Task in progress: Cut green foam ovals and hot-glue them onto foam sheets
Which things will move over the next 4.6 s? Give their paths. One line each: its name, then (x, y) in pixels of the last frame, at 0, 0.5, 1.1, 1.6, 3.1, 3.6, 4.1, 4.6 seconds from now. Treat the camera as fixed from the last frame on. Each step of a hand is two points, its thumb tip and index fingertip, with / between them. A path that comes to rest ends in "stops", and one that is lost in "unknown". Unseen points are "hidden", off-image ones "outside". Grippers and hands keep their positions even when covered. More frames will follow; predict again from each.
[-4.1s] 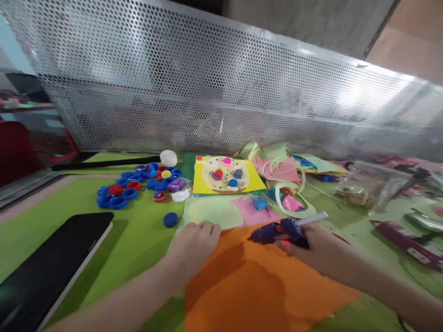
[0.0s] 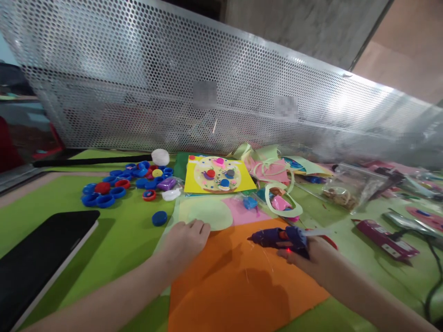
dark blue hot glue gun: (286, 251) (288, 251) (295, 254) (297, 264) (306, 280) (315, 269) stops

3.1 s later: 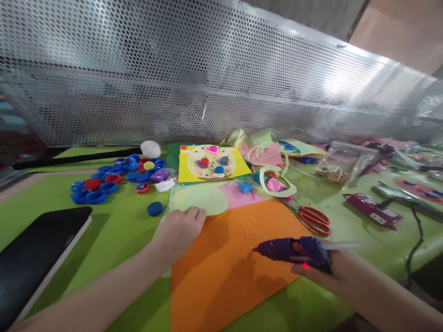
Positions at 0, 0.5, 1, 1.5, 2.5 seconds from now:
dark blue hot glue gun: (298, 251) (306, 241) (307, 242) (308, 243) (321, 250)
right hand: (291, 262)/(277, 250) (296, 251)/(287, 249) unknown

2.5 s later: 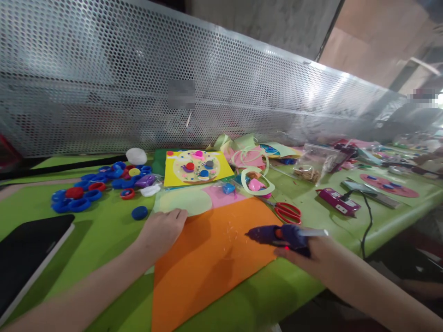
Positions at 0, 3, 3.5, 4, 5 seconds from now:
dark blue hot glue gun: (284, 237) hidden (243, 200) (245, 232) (293, 236)

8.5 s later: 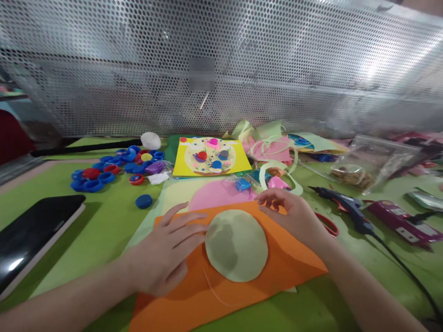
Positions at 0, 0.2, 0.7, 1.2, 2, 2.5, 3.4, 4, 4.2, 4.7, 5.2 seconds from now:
left hand: (188, 256)/(211, 242) (190, 270)/(214, 253) (197, 283)/(214, 252) (198, 290)/(214, 253) (224, 258)/(239, 231) (237, 274)/(247, 236) (228, 244)/(235, 231) (204, 238)/(212, 217) (208, 250)/(216, 207) (210, 243)/(214, 201) (201, 235)/(213, 197)
right hand: (259, 208)/(257, 206) (252, 238)/(248, 227) (250, 252)/(245, 231) (253, 259)/(245, 234) (253, 242)/(250, 230) (252, 243)/(249, 230) (249, 258)/(234, 221) (284, 213)/(258, 198) (304, 168)/(260, 167) (221, 270)/(217, 214) (215, 281)/(207, 223)

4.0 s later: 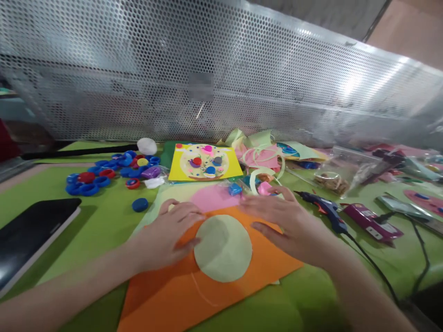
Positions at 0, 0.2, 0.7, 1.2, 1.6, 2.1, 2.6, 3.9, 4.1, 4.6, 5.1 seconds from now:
pale green foam oval: (223, 248) (223, 248) (223, 248) (223, 248) (223, 248) (223, 248) (223, 248) (219, 234) stops
orange foam sheet: (212, 260) (212, 260) (212, 260) (212, 260) (212, 260) (212, 260) (212, 260) (214, 239) stops
left hand: (197, 238)/(205, 218) (200, 249)/(209, 210) (202, 242)/(207, 204) (195, 234)/(207, 200) (194, 235)/(206, 199) (194, 235)/(207, 200) (189, 234)/(205, 199) (183, 246)/(205, 219) (179, 256)/(198, 230) (180, 253)/(200, 228) (181, 253)/(199, 228)
right hand: (266, 212)/(246, 200) (280, 174)/(248, 173) (212, 266)/(210, 216) (207, 276)/(200, 225) (200, 292)/(195, 233) (200, 314)/(189, 238) (211, 296)/(198, 233) (214, 273)/(203, 226) (212, 272)/(202, 224) (214, 286)/(197, 241) (212, 279)/(198, 237)

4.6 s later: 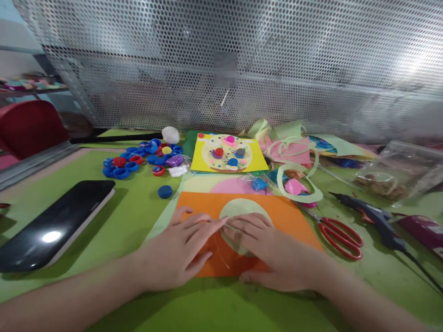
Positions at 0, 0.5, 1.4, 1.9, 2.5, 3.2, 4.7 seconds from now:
left hand: (205, 245)/(226, 222) (205, 244)/(225, 222) (206, 245)/(225, 223) (208, 244)/(223, 224) (199, 232)/(224, 225) (204, 234)/(224, 220) (211, 232)/(233, 218)
right hand: (240, 285)/(221, 234) (239, 277)/(222, 231) (239, 275)/(222, 230) (239, 277)/(223, 230) (239, 278)/(224, 228) stops

